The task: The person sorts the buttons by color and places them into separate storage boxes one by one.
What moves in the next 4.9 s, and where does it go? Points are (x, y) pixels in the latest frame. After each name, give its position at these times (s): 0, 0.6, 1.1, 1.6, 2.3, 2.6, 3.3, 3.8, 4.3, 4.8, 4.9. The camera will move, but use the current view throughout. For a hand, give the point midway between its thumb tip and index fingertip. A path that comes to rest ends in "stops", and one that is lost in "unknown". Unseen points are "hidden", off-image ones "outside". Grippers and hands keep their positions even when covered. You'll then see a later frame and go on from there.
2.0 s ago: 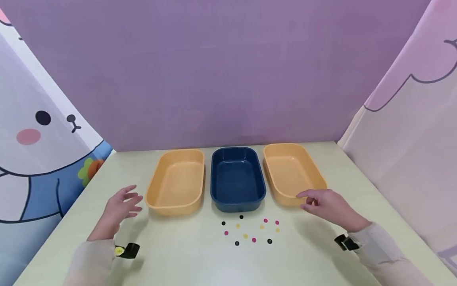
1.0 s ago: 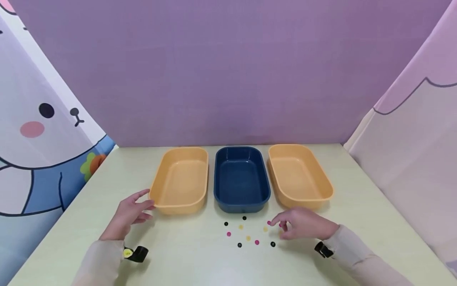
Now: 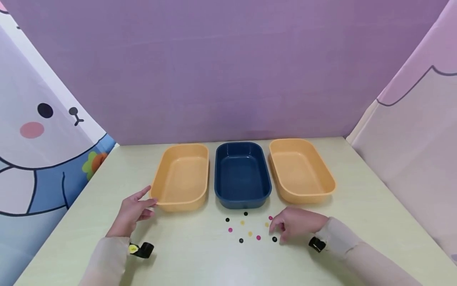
small black button: (274, 239) (274, 239) (274, 239) (274, 239) (275, 240) (275, 240) (262, 225) (245, 216) (226, 203) (211, 188) (207, 182)
right hand: (274, 240) (273, 240) (273, 240) (274, 242) (274, 243) (274, 243) (263, 225) (245, 216) (226, 202) (211, 186) (208, 182)

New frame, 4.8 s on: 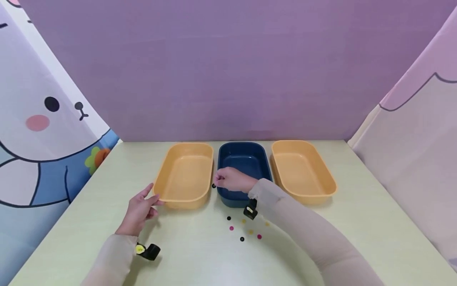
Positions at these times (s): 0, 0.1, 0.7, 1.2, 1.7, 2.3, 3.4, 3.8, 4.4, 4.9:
small black button: (214, 186) (210, 180) (201, 172) (198, 167) (187, 169) (194, 180) stops
right hand: (214, 184) (210, 180) (200, 172) (198, 167) (190, 168) (194, 169) (213, 223) (235, 235) (245, 240) (242, 242)

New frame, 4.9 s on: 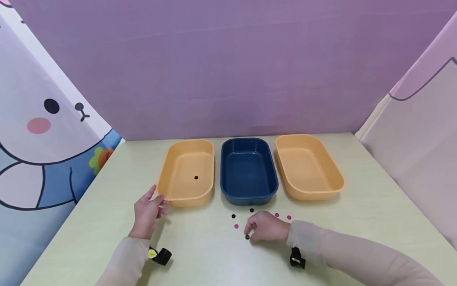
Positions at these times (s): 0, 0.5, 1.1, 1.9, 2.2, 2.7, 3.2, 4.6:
small black button: (247, 237) (247, 237) (247, 238) (251, 235) (249, 231) (246, 217) (237, 210) (214, 191)
right hand: (247, 240) (245, 242) (247, 243) (249, 239) (247, 234) (244, 220) (235, 214) (211, 194)

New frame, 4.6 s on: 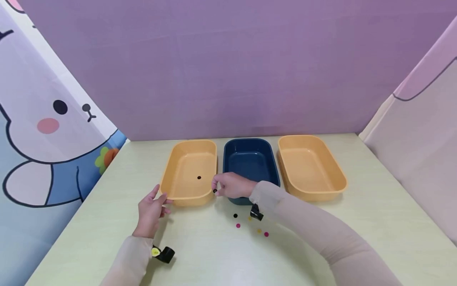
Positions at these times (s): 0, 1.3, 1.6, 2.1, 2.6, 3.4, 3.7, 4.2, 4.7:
small black button: (215, 191) (191, 174) (192, 186) stops
right hand: (213, 193) (189, 177) (185, 172) (193, 174) (211, 190) (238, 205) (248, 205) (253, 211) (252, 216)

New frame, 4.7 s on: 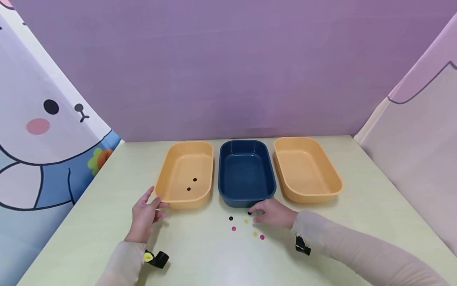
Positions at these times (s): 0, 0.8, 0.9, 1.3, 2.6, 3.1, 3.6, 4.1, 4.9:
small black button: (249, 213) (253, 219) (253, 219) (254, 221) (260, 221) (262, 220) (260, 217) (250, 201) (227, 184)
right hand: (249, 219) (253, 223) (253, 224) (252, 225) (258, 225) (260, 225) (258, 221) (247, 205) (224, 186)

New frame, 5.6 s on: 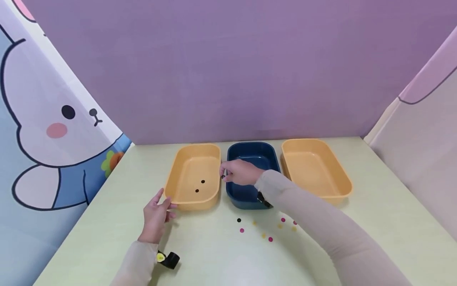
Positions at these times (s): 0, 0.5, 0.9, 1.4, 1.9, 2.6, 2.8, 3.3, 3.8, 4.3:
small black button: (223, 176) (218, 179) (214, 176) (202, 170) (197, 166) (200, 163) (203, 178) stops
right hand: (220, 180) (214, 182) (210, 182) (197, 177) (192, 175) (193, 171) (192, 170) (196, 179) (212, 186) (225, 202)

